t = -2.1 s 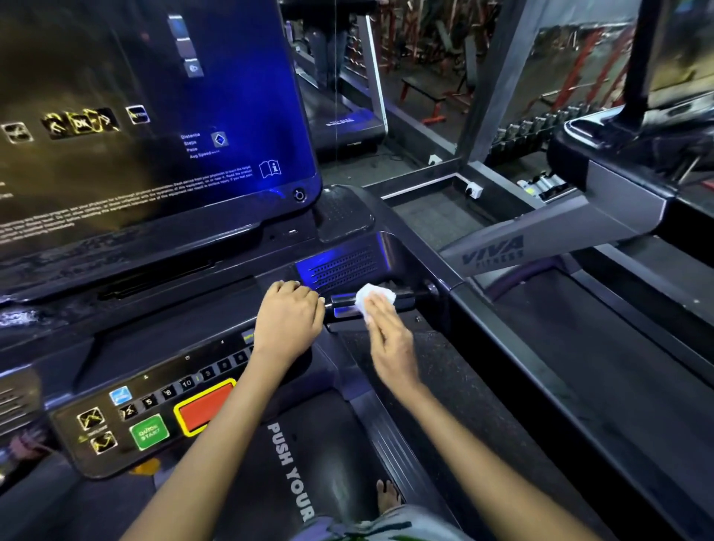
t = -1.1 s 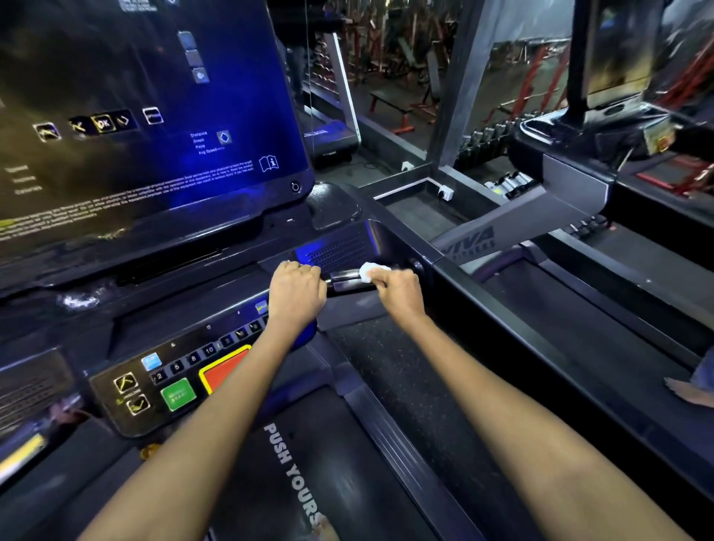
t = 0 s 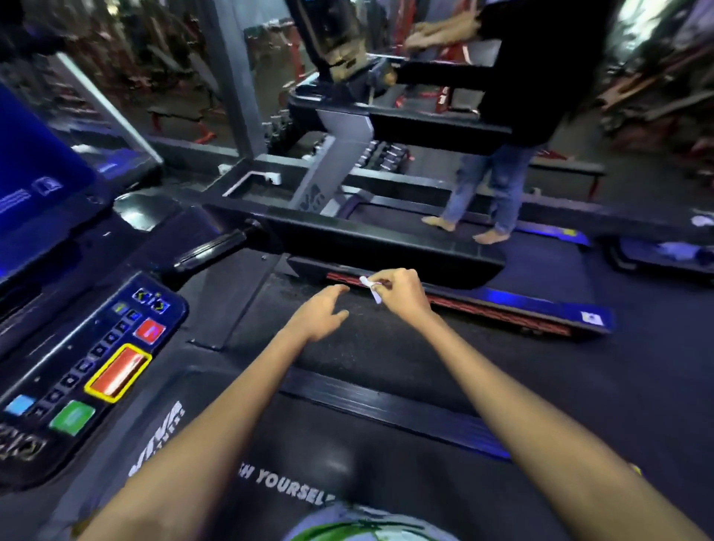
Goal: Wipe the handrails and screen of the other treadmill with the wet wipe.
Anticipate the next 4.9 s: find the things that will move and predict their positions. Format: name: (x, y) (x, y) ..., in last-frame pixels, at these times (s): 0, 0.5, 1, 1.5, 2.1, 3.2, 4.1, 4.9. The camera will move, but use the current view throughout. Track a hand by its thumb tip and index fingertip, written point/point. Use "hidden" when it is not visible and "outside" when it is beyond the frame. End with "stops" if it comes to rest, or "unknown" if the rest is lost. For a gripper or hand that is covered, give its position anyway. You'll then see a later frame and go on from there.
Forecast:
white wet wipe: (370, 288) (464, 332) (615, 385) (695, 361) (652, 262) (563, 186) (508, 145) (452, 120)
left hand: (345, 311)/(344, 286) (420, 334)/(429, 312) (550, 371)/(561, 347) (640, 355)/(644, 333) (614, 265)/(609, 249) (547, 205)/(536, 192) (483, 155)/(481, 141) (432, 137)/(429, 125)
right hand: (376, 287)/(369, 291) (470, 331)/(464, 333) (621, 383)/(610, 383) (706, 359)/(694, 354) (654, 258)/(648, 261) (568, 184)/(561, 182) (511, 142)/(508, 141) (454, 118)/(451, 113)

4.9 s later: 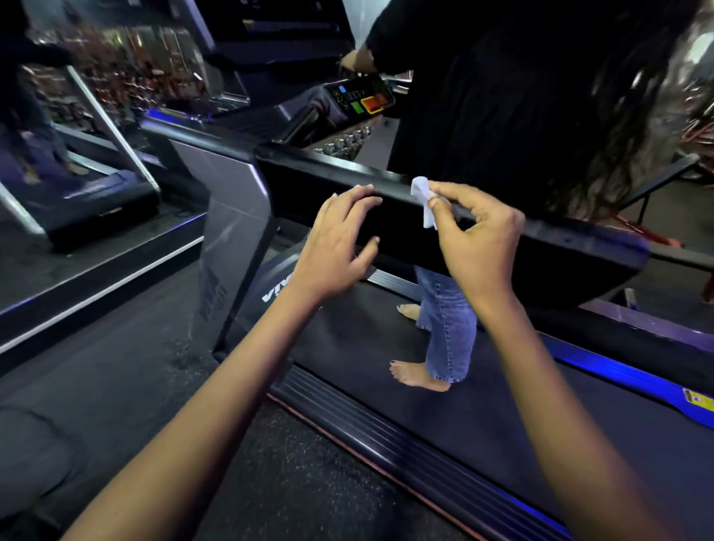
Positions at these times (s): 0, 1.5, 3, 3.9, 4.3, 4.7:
white wet wipe: (425, 200) (271, 142) (336, 163) (373, 173) (374, 174) (386, 173)
left hand: (370, 238)/(371, 203) (250, 149)/(264, 136) (293, 165)/(298, 146) (328, 179)/(336, 154) (331, 174)/(335, 155) (332, 174)/(335, 155)
right hand: (431, 197)/(424, 179) (265, 154)/(278, 146) (319, 172)/(341, 157) (361, 185)/(376, 167) (359, 189)/(376, 169) (366, 186)/(388, 170)

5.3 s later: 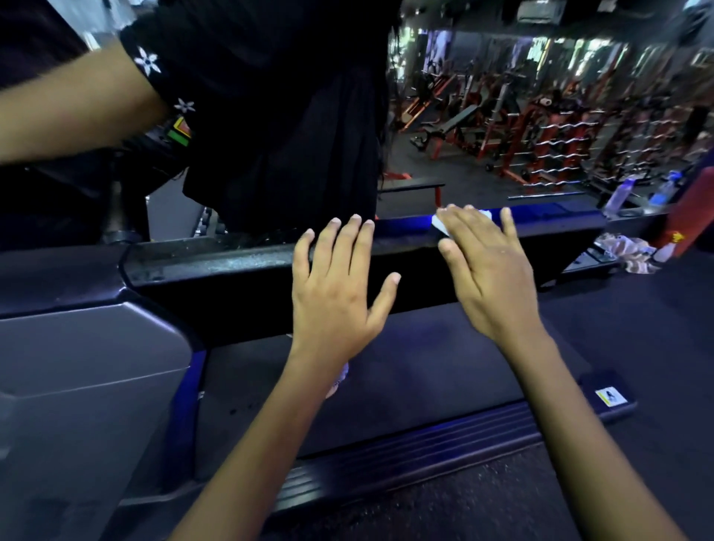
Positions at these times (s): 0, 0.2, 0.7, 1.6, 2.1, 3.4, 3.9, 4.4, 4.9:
white wet wipe: (453, 220) (430, 217) (463, 222) (518, 220) (545, 218) (580, 206) (552, 205) (511, 203) (473, 216)
left hand: (384, 265)/(356, 221) (387, 264)/(359, 222) (429, 249)/(397, 213) (482, 245)/(449, 213) (483, 246)/(448, 213) (513, 247)/(487, 210) (512, 257)/(490, 211) (445, 234)/(410, 213) (441, 246)/(409, 214)
right hand: (445, 236)/(442, 210) (414, 232)/(411, 207) (466, 241)/(452, 212) (525, 237)/(500, 208) (560, 227)/(533, 202) (591, 213)/(566, 197) (548, 203)/(533, 209) (515, 200)/(511, 215) (480, 234)/(461, 216)

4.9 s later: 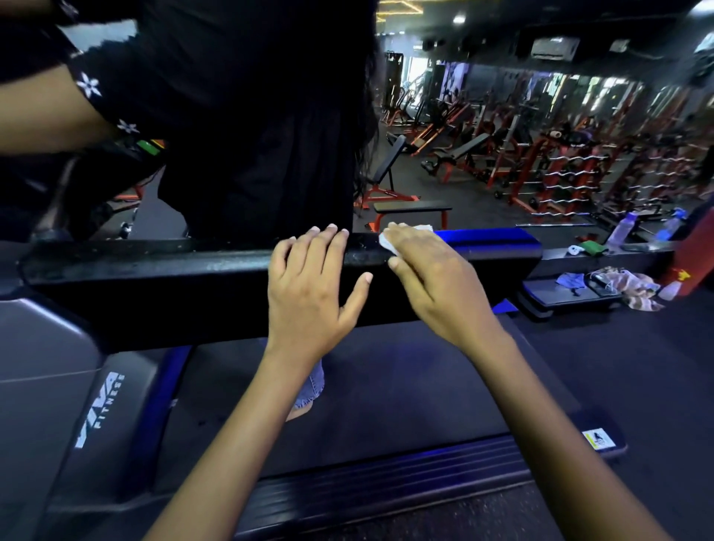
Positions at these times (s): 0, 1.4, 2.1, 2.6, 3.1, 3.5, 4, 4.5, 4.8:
white wet wipe: (397, 236) (370, 249) (296, 240) (271, 247) (270, 252) (239, 250) (223, 252) (186, 253) (95, 261)
left hand: (361, 265)/(335, 231) (293, 288)/(272, 235) (229, 283)/(196, 230) (240, 288)/(196, 238) (231, 291)/(199, 238) (133, 285)/(97, 237) (96, 282)/(51, 242) (65, 296)/(40, 241) (31, 290)/outside
right hand: (399, 255)/(388, 236) (383, 266)/(366, 236) (311, 250)/(294, 233) (288, 269)/(273, 240) (280, 269)/(264, 240) (243, 271)/(236, 241) (227, 260)/(224, 238) (191, 259)/(190, 242) (101, 268)/(104, 245)

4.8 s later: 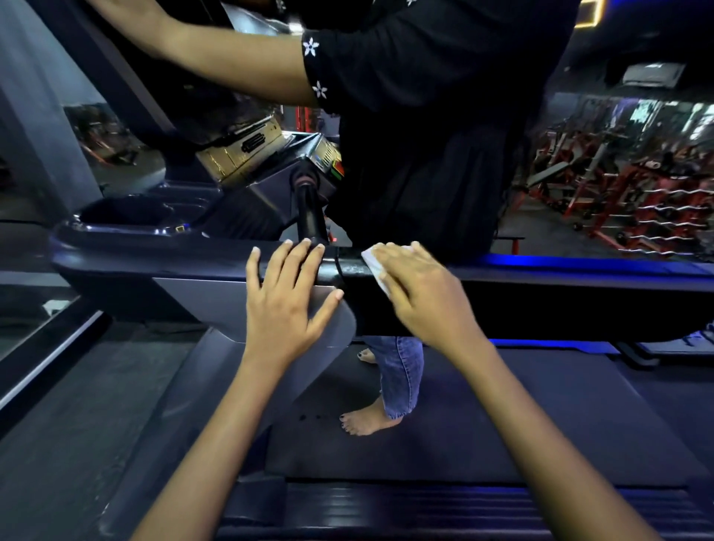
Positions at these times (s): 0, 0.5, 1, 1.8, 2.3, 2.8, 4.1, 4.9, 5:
white wet wipe: (376, 263) (344, 262) (394, 309) (411, 307) (415, 306) (419, 306) (477, 304) (511, 313) (496, 301)
left hand: (333, 280)/(312, 245) (326, 275)/(310, 244) (337, 270)/(323, 247) (341, 273)/(330, 243) (345, 274)/(332, 244) (376, 277)/(363, 248) (434, 283)/(419, 251) (445, 281)/(428, 251) (462, 280)/(451, 251)
right hand: (387, 269)/(377, 251) (357, 275)/(347, 251) (405, 312)/(397, 298) (413, 315)/(408, 303) (418, 314)/(414, 302) (422, 316)/(415, 302) (480, 316)/(477, 300) (514, 324)/(510, 309) (494, 320)/(491, 302)

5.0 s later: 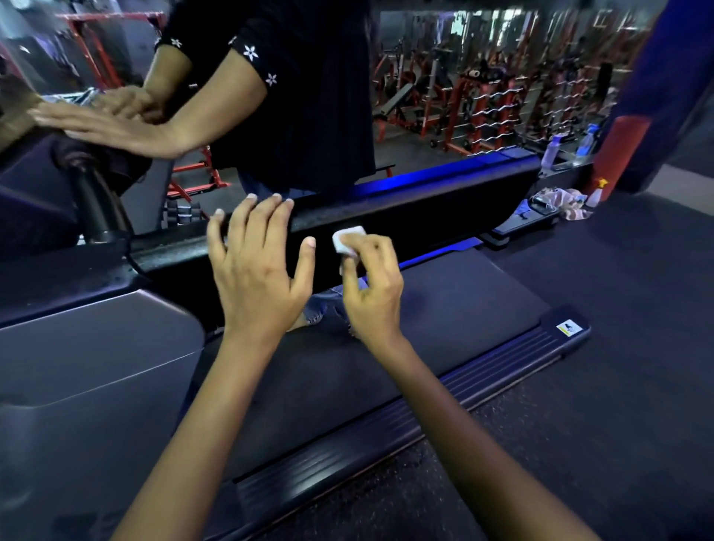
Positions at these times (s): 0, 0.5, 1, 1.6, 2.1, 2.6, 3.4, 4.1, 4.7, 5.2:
white wet wipe: (348, 240) (353, 234) (358, 236) (398, 240) (419, 233) (435, 214) (505, 184) (525, 186) (527, 190) (500, 214)
left hand: (302, 231)/(280, 201) (321, 229)/(298, 199) (322, 230)/(296, 198) (350, 226)/(324, 193) (351, 220)/(323, 195) (361, 215)/(328, 193) (436, 206)/(415, 172) (456, 200)/(437, 165) (452, 207)/(440, 164) (432, 213)/(417, 174)
right hand: (352, 260)/(343, 242) (365, 252)/(354, 236) (364, 251)/(361, 240) (412, 248)/(401, 239) (429, 241)/(420, 234) (440, 225)/(431, 216) (514, 181)/(506, 179) (526, 180)/(528, 174) (529, 188)/(530, 179) (501, 206)/(500, 204)

